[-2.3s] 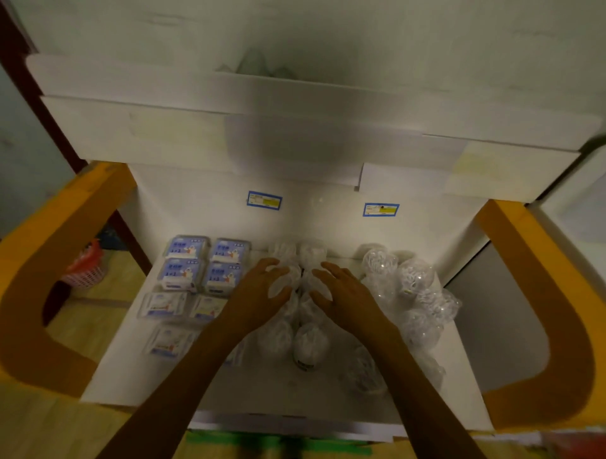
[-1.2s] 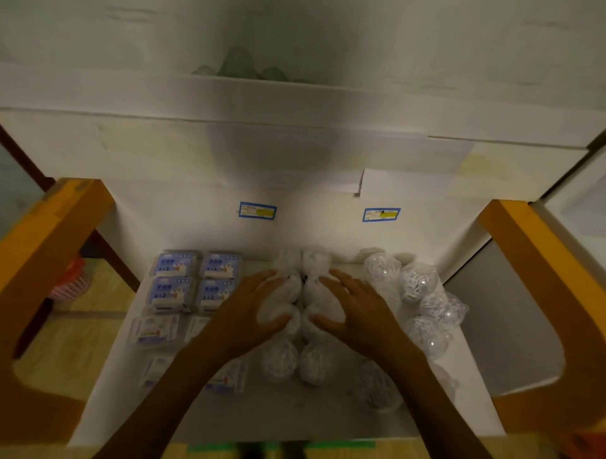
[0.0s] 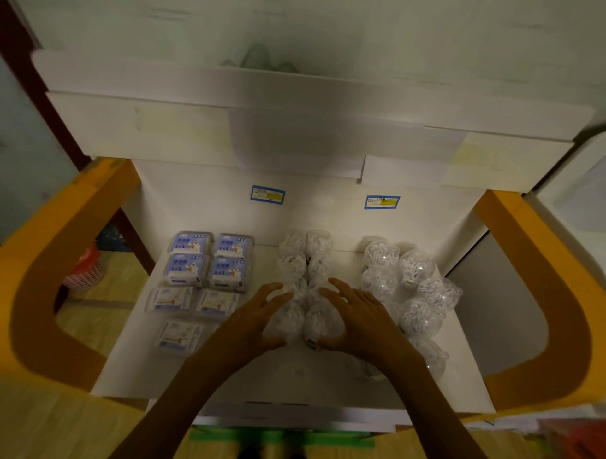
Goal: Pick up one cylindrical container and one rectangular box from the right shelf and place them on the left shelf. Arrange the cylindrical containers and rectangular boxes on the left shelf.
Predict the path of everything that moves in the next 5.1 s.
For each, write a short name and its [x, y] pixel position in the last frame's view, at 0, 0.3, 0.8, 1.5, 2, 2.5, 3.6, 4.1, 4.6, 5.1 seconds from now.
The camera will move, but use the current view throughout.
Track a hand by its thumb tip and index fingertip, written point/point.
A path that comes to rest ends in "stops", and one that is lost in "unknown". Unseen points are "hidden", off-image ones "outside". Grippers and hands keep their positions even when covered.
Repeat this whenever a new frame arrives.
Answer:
blue-labelled rectangular box: [186, 267] [186, 267] [186, 267] [190, 267] [199, 261] [196, 260] stops
white-labelled rectangular box: [179, 336] [179, 336] [179, 336] [179, 336] [179, 336] [179, 336] [183, 335] [183, 324] [185, 319] [186, 317]
white-labelled rectangular box: [230, 341] [230, 341] [230, 341] [230, 341] [230, 341] [230, 341] [224, 340] [220, 325] [222, 320] [217, 319]
left hand: [290, 340]/[293, 290] [291, 345]/[295, 297] [291, 333]/[284, 286] [199, 279]/[172, 241] [206, 276]/[187, 237] [204, 275]/[183, 238] [182, 320]/[185, 297] [177, 338]/[190, 318] [177, 332]/[183, 308] [186, 340]/[189, 299]
right hand: [314, 340]/[319, 284] [316, 341]/[320, 283] [319, 336]/[326, 280] [219, 284]/[225, 252] [226, 276]/[232, 243] [223, 275]/[233, 240] [216, 331]/[224, 303] [214, 346]/[213, 321] [216, 339]/[214, 317] [213, 330]/[215, 297]

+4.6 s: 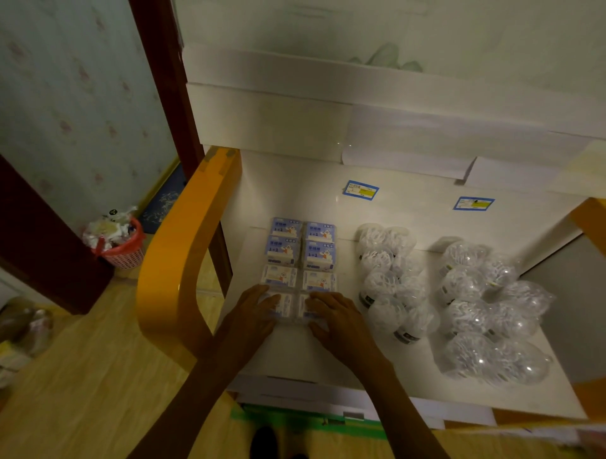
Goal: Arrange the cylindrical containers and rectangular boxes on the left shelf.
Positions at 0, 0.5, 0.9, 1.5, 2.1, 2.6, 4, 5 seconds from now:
clear cylindrical container: [498, 271] [498, 271] [498, 271] [505, 271] [486, 251] stops
clear cylindrical container: [462, 285] [462, 285] [462, 285] [462, 285] [462, 285] [462, 279] [474, 277] [482, 282]
clear cylindrical container: [526, 299] [526, 299] [526, 299] hidden hidden [519, 294] [507, 282] [508, 283]
clear cylindrical container: [466, 318] [466, 318] [466, 318] [466, 318] [466, 318] [466, 318] [466, 318] [501, 317]
clear cylindrical container: [512, 321] [512, 321] [512, 321] [512, 321] [512, 321] [512, 321] [512, 321] [542, 320]
left hand: [273, 316]/[277, 294] [284, 324]/[285, 286] [374, 305]/[369, 269] [490, 279]/[479, 246] [473, 255]/[467, 236] [490, 284]/[475, 261] [483, 290]/[472, 261] [501, 343]/[490, 309]
right hand: [310, 326]/[308, 304] [314, 316]/[315, 286] [418, 304]/[426, 275] [523, 284]/[528, 263] [493, 257]/[495, 233] [524, 297]/[521, 271] [524, 294]/[526, 273] [551, 355]/[538, 322]

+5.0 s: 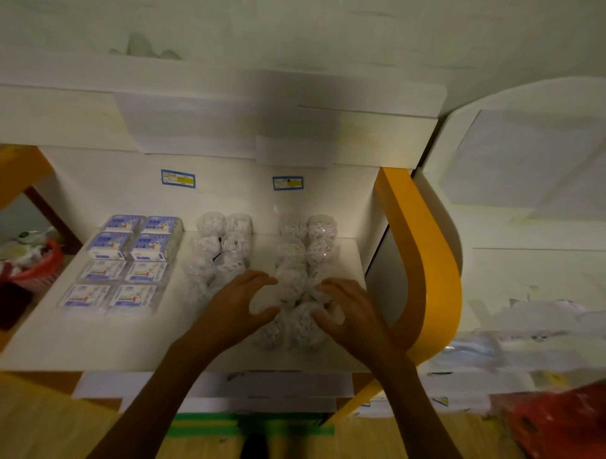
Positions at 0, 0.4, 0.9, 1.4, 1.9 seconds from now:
clear cylindrical container: [271, 328] [279, 325] [289, 320] stops
clear cylindrical container: [309, 325] [325, 324] [328, 319] [327, 319] [330, 323]
left hand: [279, 307]/[277, 277] [282, 341]/[287, 296] [294, 329]/[301, 298] [295, 330]/[301, 298] [285, 332]/[286, 289]
right hand: [313, 311]/[318, 284] [316, 337]/[318, 298] [325, 331]/[327, 301] [324, 330]/[327, 301] [332, 329]/[338, 293]

